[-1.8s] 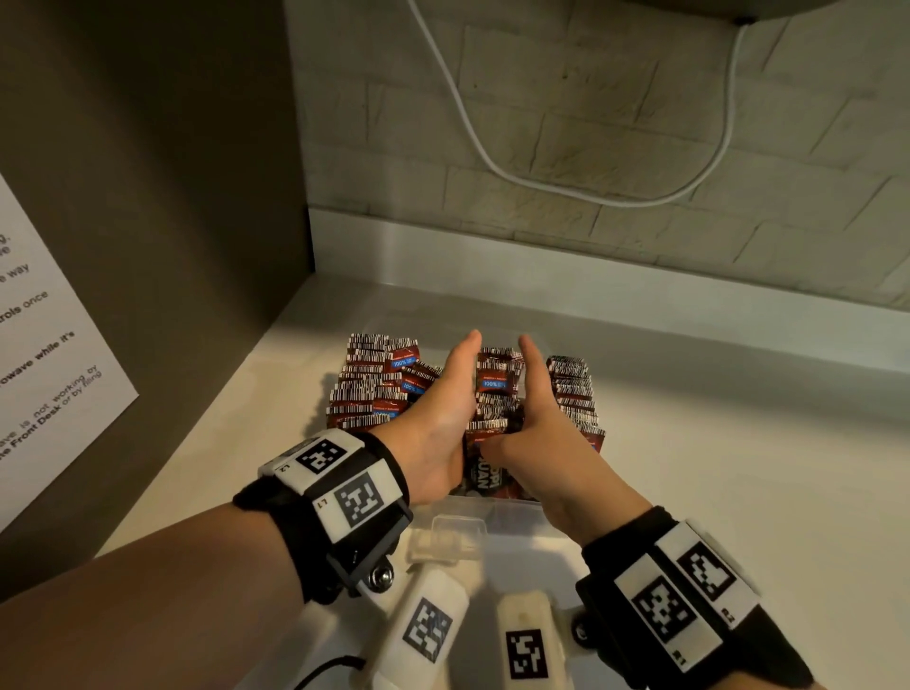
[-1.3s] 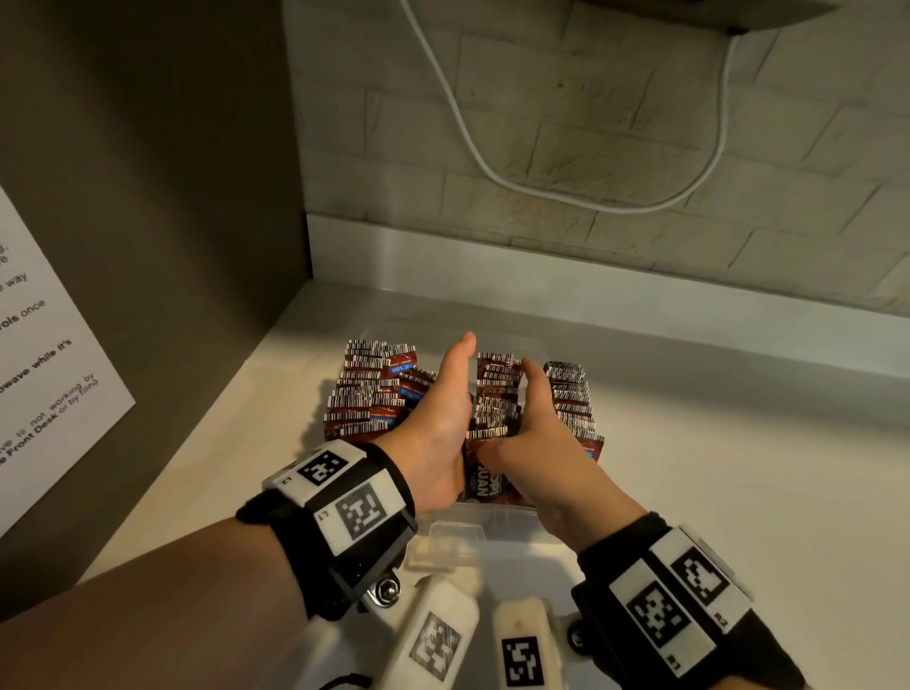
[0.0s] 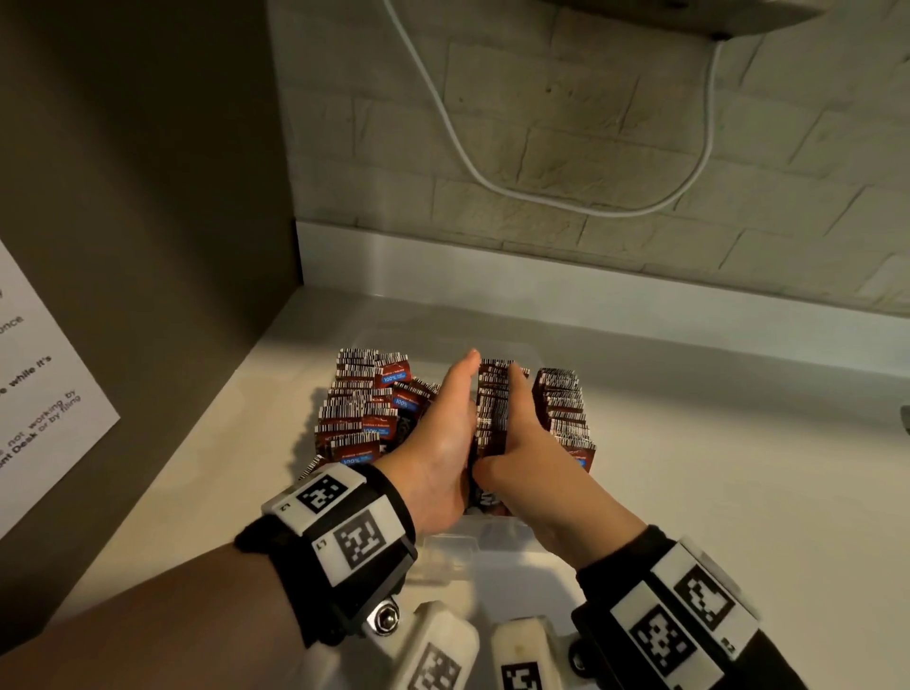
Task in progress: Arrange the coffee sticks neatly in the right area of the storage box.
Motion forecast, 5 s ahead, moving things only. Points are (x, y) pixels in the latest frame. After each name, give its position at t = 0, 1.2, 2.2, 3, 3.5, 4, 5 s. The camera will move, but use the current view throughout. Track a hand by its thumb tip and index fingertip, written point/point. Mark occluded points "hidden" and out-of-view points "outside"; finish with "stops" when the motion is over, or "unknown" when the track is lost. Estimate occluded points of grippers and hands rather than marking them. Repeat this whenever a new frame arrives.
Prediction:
bunch of red and black coffee sticks: hidden hidden hidden (340, 459) (350, 446) (351, 449) (292, 405)
row of upright coffee sticks: (365, 407) (365, 407) (344, 382) (363, 398) (359, 392) (359, 389) (370, 397)
left hand: (489, 346)/(499, 397) (482, 351)/(500, 388) (428, 315)/(421, 363) (338, 528)/(376, 436) (354, 489)/(363, 421) (373, 496)/(378, 448) (298, 388)/(305, 379)
right hand: (483, 471)/(509, 360) (459, 454)/(478, 370) (385, 484)/(398, 463) (368, 491)/(358, 425) (373, 485)/(354, 425) (358, 481)/(338, 422) (376, 446)/(358, 422)

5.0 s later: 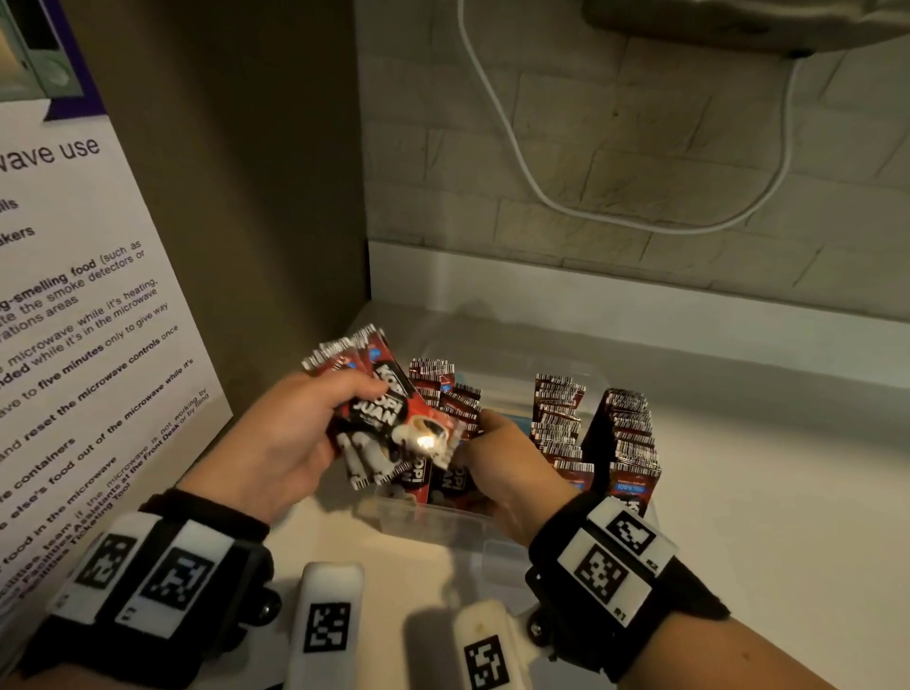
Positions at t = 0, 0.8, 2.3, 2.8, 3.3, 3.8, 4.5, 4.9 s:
bunch of red and black coffee sticks: (381, 410) (384, 453) (399, 421) (405, 414) (409, 407) (400, 392) (356, 421) (365, 427)
row of upright coffee sticks: (445, 405) (438, 403) (446, 400) (447, 398) (450, 397) (446, 392) (428, 410) (423, 400)
left hand: (388, 394)/(392, 387) (391, 437)/(414, 434) (404, 405)/(434, 394) (411, 398)/(448, 396) (415, 392)/(447, 387) (407, 376)/(427, 363) (359, 402)/(389, 391) (364, 407)/(400, 403)
right hand: (449, 453)/(433, 429) (400, 439)/(419, 406) (397, 443)/(422, 401) (401, 441)/(423, 403) (403, 432)/(425, 401) (420, 439)/(431, 400) (412, 492)/(416, 423) (403, 501)/(417, 430)

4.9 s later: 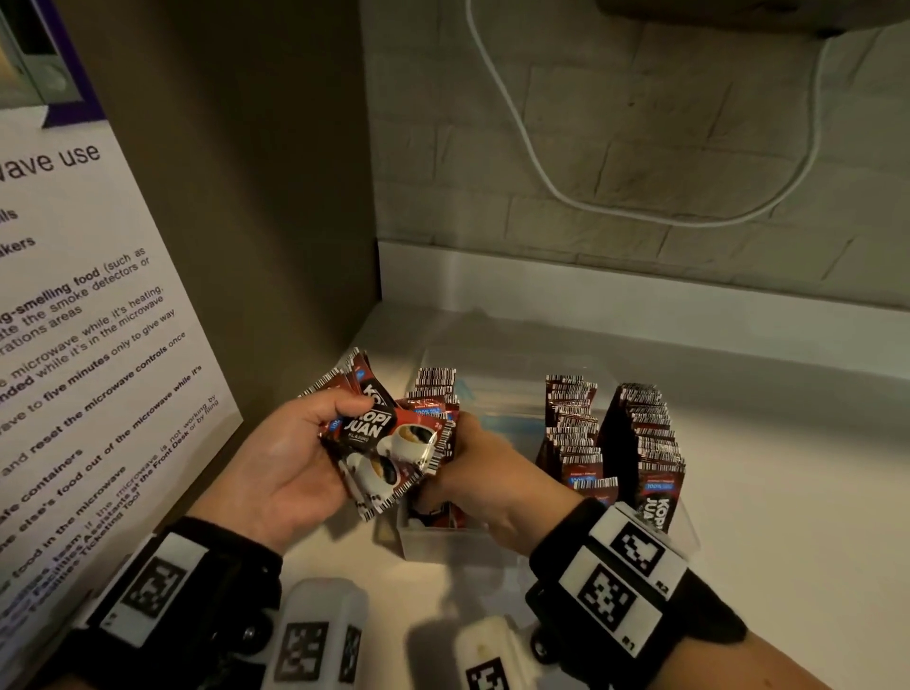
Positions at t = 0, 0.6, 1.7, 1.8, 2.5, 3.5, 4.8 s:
bunch of red and black coffee sticks: (375, 432) (390, 435) (375, 436) (373, 434) (359, 396) (542, 333) (519, 419)
left hand: (373, 412)/(411, 408) (389, 413)/(415, 409) (374, 416)/(402, 420) (375, 415)/(410, 419) (360, 376)/(388, 352) (575, 292)/(595, 314) (539, 373)/(579, 429)
right hand: (415, 507)/(428, 434) (389, 497)/(422, 426) (421, 504)/(469, 361) (411, 496)/(471, 356) (489, 407)/(495, 329) (501, 363)/(505, 328) (499, 456)/(475, 428)

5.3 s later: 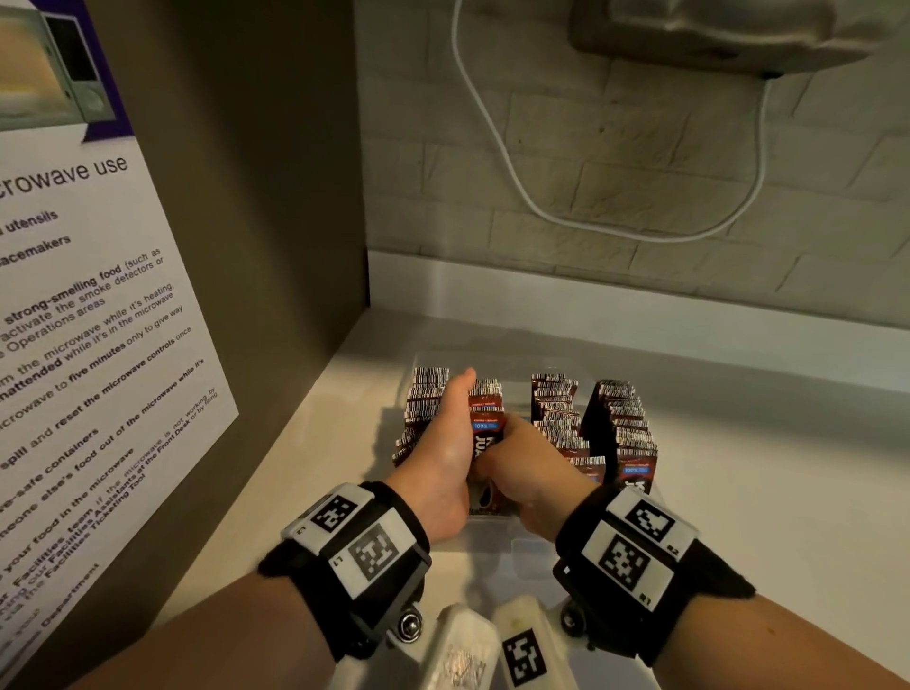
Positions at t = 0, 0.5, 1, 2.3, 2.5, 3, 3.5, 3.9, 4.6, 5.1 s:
single Kopi Juan coffee stick: hidden hidden hidden (569, 424) (517, 435) (492, 474) (496, 479) (492, 471) (496, 486) (495, 483)
left hand: (475, 369)/(521, 415) (482, 373)/(524, 416) (496, 370)/(523, 402) (472, 375)/(523, 412) (457, 360)/(498, 400) (458, 370)/(509, 407) (467, 372)/(520, 409) (479, 360)/(516, 406) (488, 361)/(474, 373) (438, 335)/(450, 318)
right hand: (475, 465)/(458, 436) (466, 461)/(451, 440) (479, 463)/(483, 437) (589, 383)/(567, 378) (528, 382)/(505, 374) (485, 434)/(472, 396) (511, 478)/(509, 484) (496, 481)/(491, 468) (474, 468)/(510, 377) (506, 388)/(505, 327)

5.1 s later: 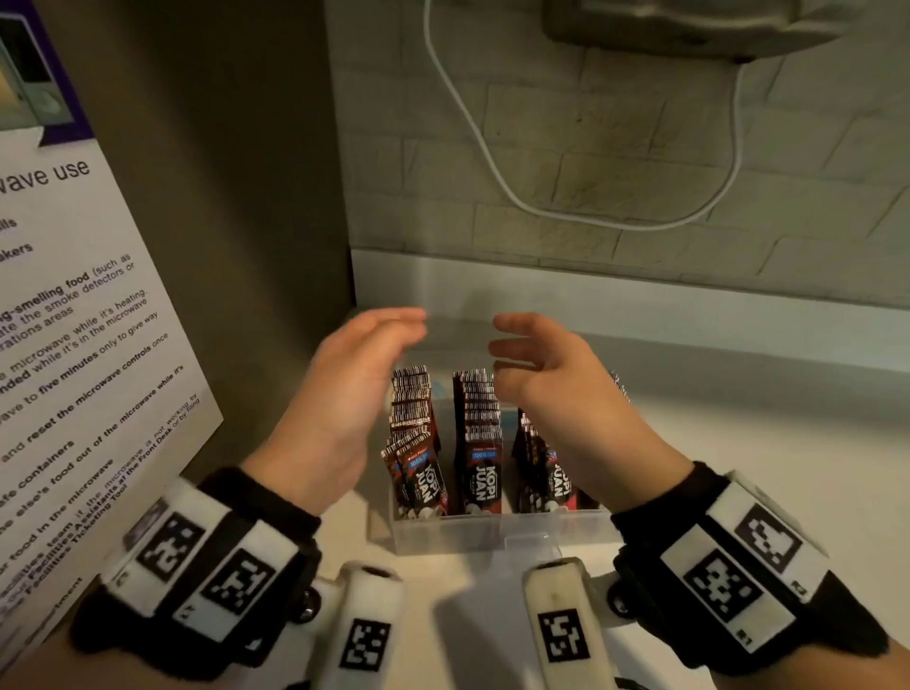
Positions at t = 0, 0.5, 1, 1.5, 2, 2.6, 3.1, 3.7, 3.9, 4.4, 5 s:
row of upright coffee sticks: (540, 458) (540, 458) (540, 458) (540, 458) (540, 458) (556, 435) (554, 429) (549, 430) (553, 426) (554, 422) (549, 420)
left hand: (421, 331)/(432, 313) (406, 508)/(430, 455) (408, 442)/(440, 422) (405, 464)/(434, 406) (455, 373)/(469, 352) (540, 360)/(528, 358) (534, 363)/(555, 369) (534, 370)/(591, 408) (533, 370)/(600, 406) (544, 343)/(539, 374) (542, 356)/(549, 373)
right hand: (492, 382)/(488, 320) (410, 411)/(441, 346) (398, 451)/(430, 381) (398, 456)/(403, 394) (554, 369)/(539, 338) (569, 422)/(579, 354) (570, 451)/(556, 391) (578, 451)/(542, 383) (563, 453)/(559, 378) (548, 452)/(565, 380) (540, 455)/(559, 374)

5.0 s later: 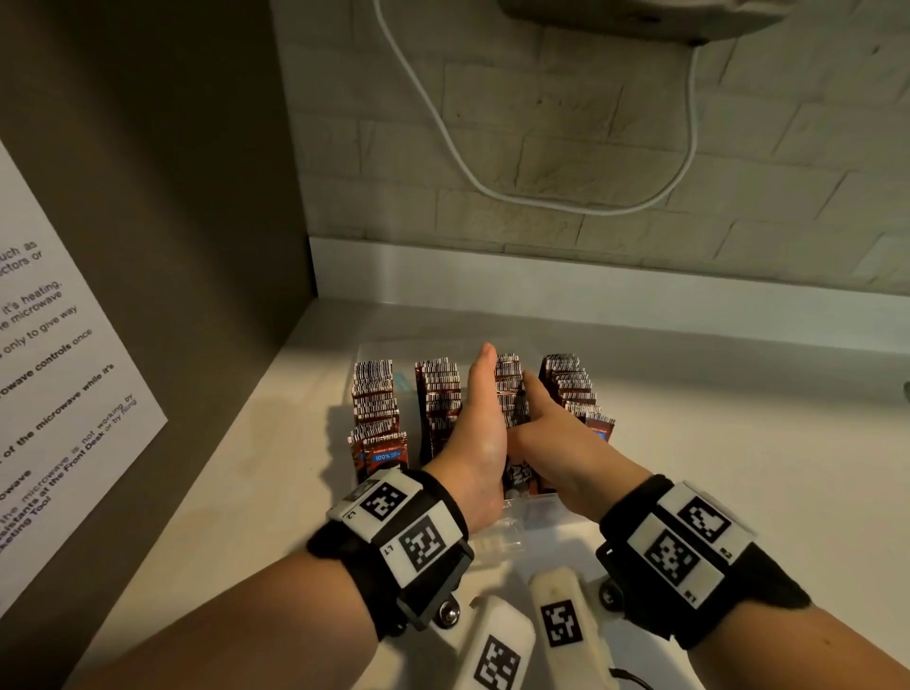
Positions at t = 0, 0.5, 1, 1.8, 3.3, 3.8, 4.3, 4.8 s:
row of upright coffee sticks: (512, 407) (513, 411) (518, 418) (519, 418) (509, 407) (509, 407) (509, 407) (505, 430)
row of upright coffee sticks: (377, 415) (377, 415) (377, 415) (377, 415) (377, 425) (379, 430) stops
left hand: (502, 343)/(512, 360) (492, 347)/(516, 370) (506, 347)/(559, 379) (510, 342)/(545, 380) (394, 458)/(391, 420) (395, 465)/(395, 413) (379, 447)/(360, 380) (375, 440)/(344, 384)
right hand: (504, 443)/(522, 361) (495, 441)/(512, 396) (504, 339)/(499, 380) (507, 355)/(477, 392) (379, 421)/(387, 375) (413, 397)/(402, 342) (544, 446)/(533, 409) (506, 423)/(502, 420)

